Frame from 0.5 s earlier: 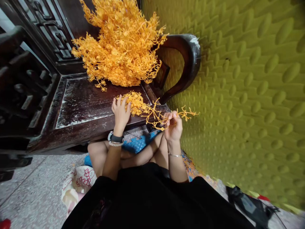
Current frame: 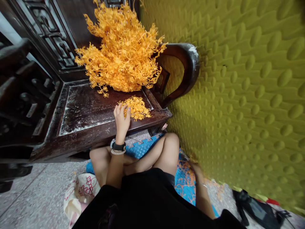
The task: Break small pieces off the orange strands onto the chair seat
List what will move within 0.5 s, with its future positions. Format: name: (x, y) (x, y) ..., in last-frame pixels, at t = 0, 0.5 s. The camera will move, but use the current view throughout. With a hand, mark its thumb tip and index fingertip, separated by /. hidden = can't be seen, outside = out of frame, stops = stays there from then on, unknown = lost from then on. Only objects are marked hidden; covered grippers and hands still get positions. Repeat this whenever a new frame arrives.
left hand: (129, 109)/(128, 105) (129, 108)/(127, 97)

